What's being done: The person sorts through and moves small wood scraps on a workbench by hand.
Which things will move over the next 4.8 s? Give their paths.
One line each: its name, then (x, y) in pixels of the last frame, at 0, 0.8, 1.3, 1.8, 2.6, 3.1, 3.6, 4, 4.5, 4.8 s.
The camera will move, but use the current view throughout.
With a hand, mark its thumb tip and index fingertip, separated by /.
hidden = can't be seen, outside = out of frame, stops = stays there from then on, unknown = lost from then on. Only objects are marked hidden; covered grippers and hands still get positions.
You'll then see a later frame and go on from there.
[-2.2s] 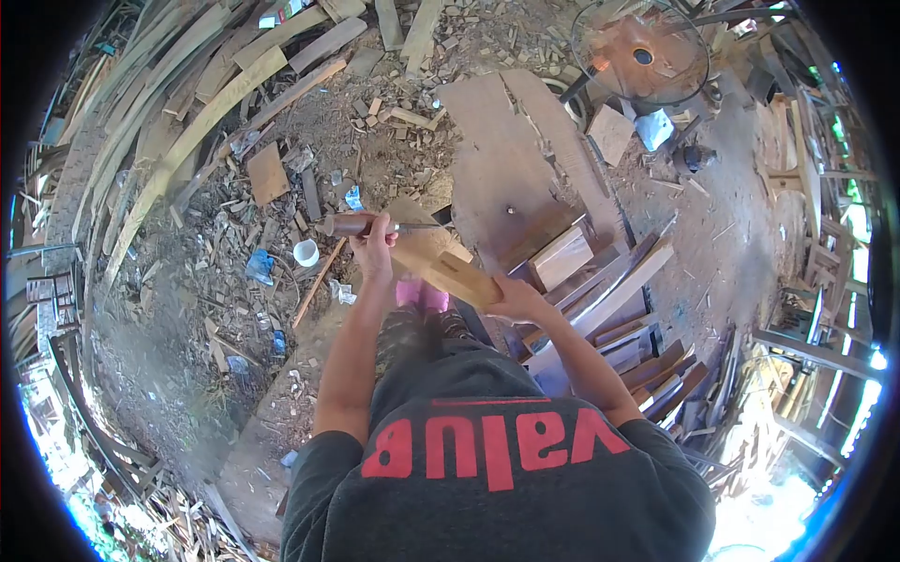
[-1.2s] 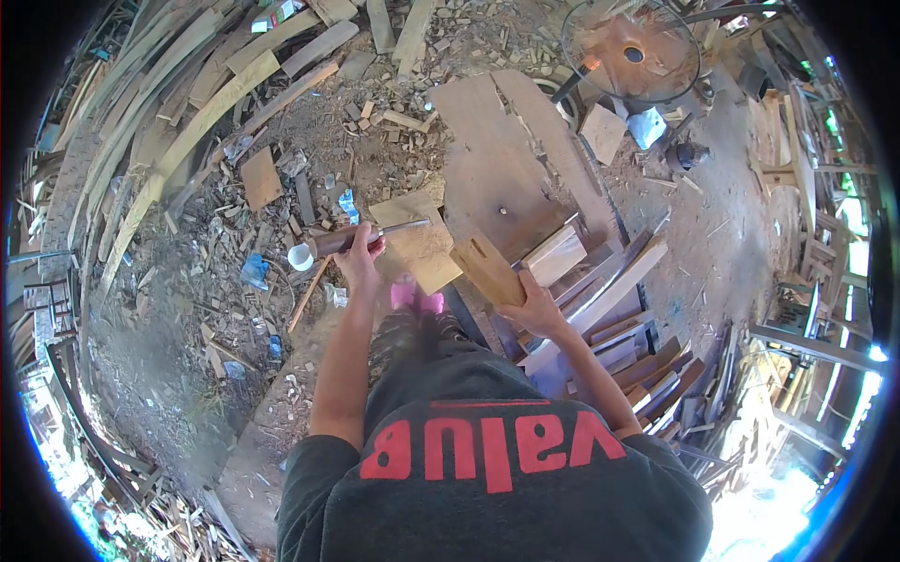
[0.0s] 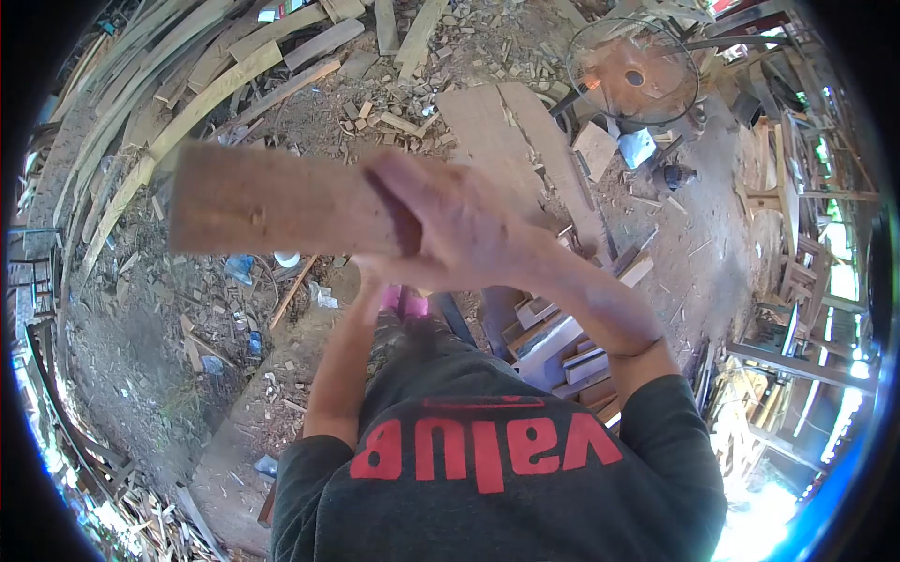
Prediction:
wooden-handled chisel: (370, 240) (363, 245) (369, 240) (366, 250) (360, 258) (366, 250) (358, 252) (357, 244) (373, 232) (369, 228)
thick wooden block with a slot: (292, 202) (353, 191) (381, 191) (377, 226) (341, 242) (389, 199) (455, 275) (485, 273) (482, 214) (406, 152)
left hand: (394, 226)/(381, 216) (392, 235)/(379, 227) (395, 234)/(381, 224) (395, 237)/(383, 222) (389, 233)/(375, 218) (387, 242)/(378, 233) (370, 244)/(361, 241) (378, 236)/(363, 229) (396, 230)/(381, 218) (399, 224)/(385, 213)
right hand: (376, 249)/(380, 169) (400, 231)/(399, 170) (428, 233)/(429, 174) (415, 261)/(414, 213) (390, 256)/(372, 210) (421, 247)/(421, 200) (462, 310)/(482, 281) (490, 310)/(487, 284) (491, 262)/(512, 219) (438, 221)/(463, 156)

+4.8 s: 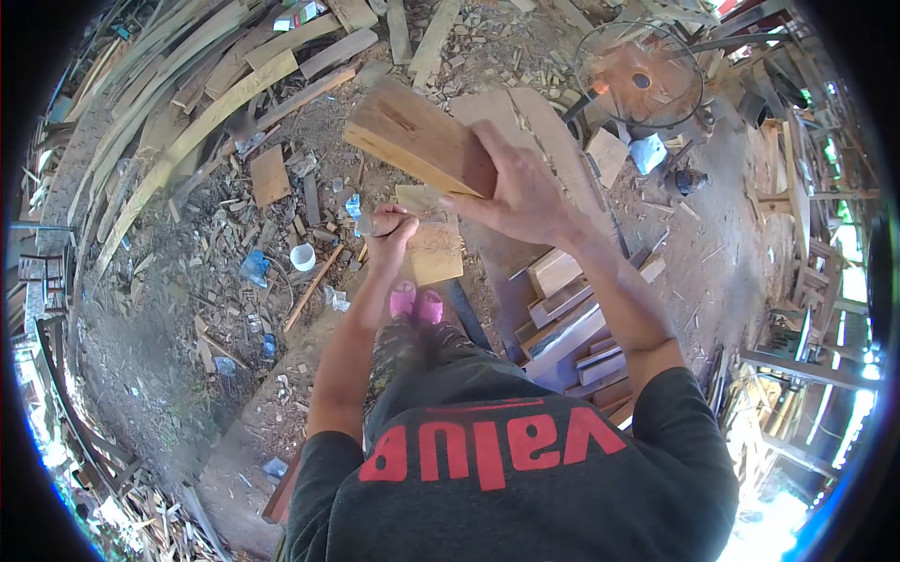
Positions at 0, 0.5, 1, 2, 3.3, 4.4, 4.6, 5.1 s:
wooden-handled chisel: (385, 223) (377, 227) (368, 232) (386, 238) (381, 215) (379, 227) (376, 228) (366, 230)
thick wooden block with a slot: (420, 140) (361, 207) (355, 205) (378, 212) (412, 173) (310, 183) (365, 212) (312, 191)
left hand: (414, 219)/(400, 209) (415, 219)/(402, 205) (397, 216)/(391, 203) (392, 221)/(386, 213) (401, 215)/(386, 205) (400, 223)/(391, 207) stops
right hand: (450, 203)/(473, 145) (405, 236)/(399, 181) (398, 234)/(389, 182) (407, 234)/(404, 190) (442, 211)/(451, 170) (375, 229)/(369, 172) (403, 243)/(401, 193) (368, 239)/(367, 181)

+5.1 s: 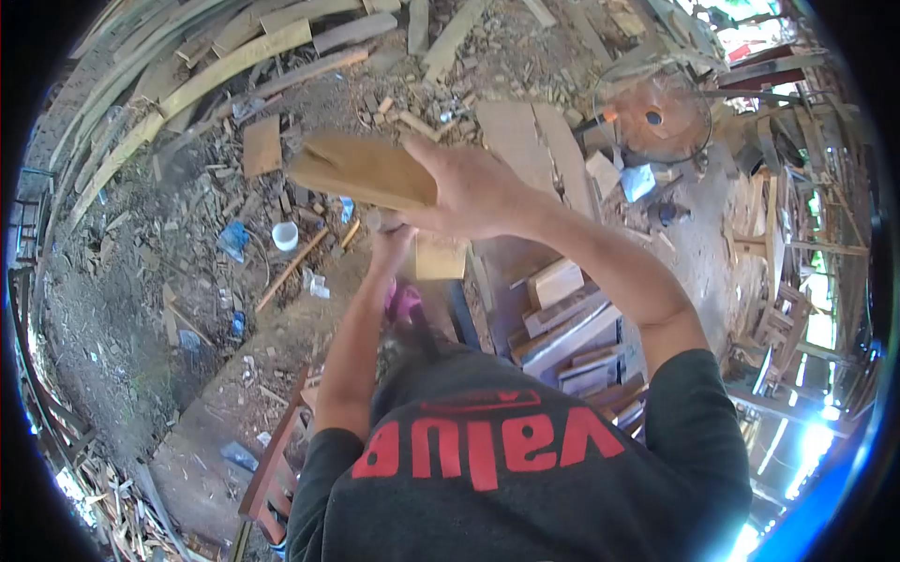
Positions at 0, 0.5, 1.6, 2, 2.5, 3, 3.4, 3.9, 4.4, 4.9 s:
wooden-handled chisel: (385, 221) (380, 222) (397, 210) (409, 207) (391, 205) (396, 210) (417, 201) (440, 195) (450, 191) (455, 192)
thick wooden block with a slot: (363, 171) (360, 185) (491, 176) (487, 153) (398, 136) (456, 147) (538, 206) (547, 215) (563, 213) (555, 216)
left hand: (418, 218)/(412, 206) (404, 212)/(392, 196) (422, 207)/(412, 198) (435, 203)/(423, 194) (421, 202)/(418, 196) (423, 203)/(413, 198) (446, 198)/(435, 191) (467, 195)/(457, 189) (473, 193)/(466, 188) (478, 197)/(471, 192)
right hand: (419, 234)/(424, 173) (394, 226)/(401, 160) (499, 210)/(509, 194) (508, 204)/(522, 172) (441, 207)/(459, 150) (473, 192)/(481, 162) (543, 237)/(543, 223) (552, 253)/(555, 232) (565, 251)/(568, 231) (557, 255)/(558, 234)

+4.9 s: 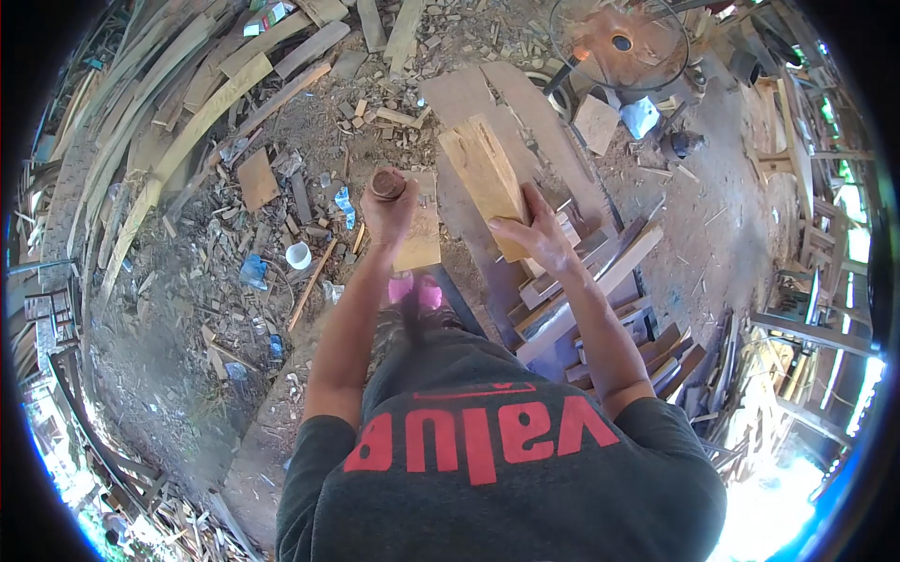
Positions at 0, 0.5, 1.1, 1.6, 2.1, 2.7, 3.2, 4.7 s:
wooden-handled chisel: (387, 185) (395, 206) (391, 189) (384, 206) (380, 205) (386, 208) (389, 219) (388, 222)
thick wooden block with a slot: (485, 181) (481, 195) (401, 269) (415, 271) (493, 251) (491, 201) stops
left hand: (412, 183)/(403, 181) (419, 198)/(409, 194) (418, 187)/(409, 183) (409, 200)/(401, 195) (405, 197)/(395, 195) (411, 202)/(400, 199) (414, 210)/(402, 206) (414, 214)/(405, 208)
right hand: (492, 224)/(502, 198) (487, 235)/(498, 207) (408, 292)/(409, 257) (416, 293)/(421, 262) (503, 282)/(507, 259) (500, 241)/(505, 213) stops

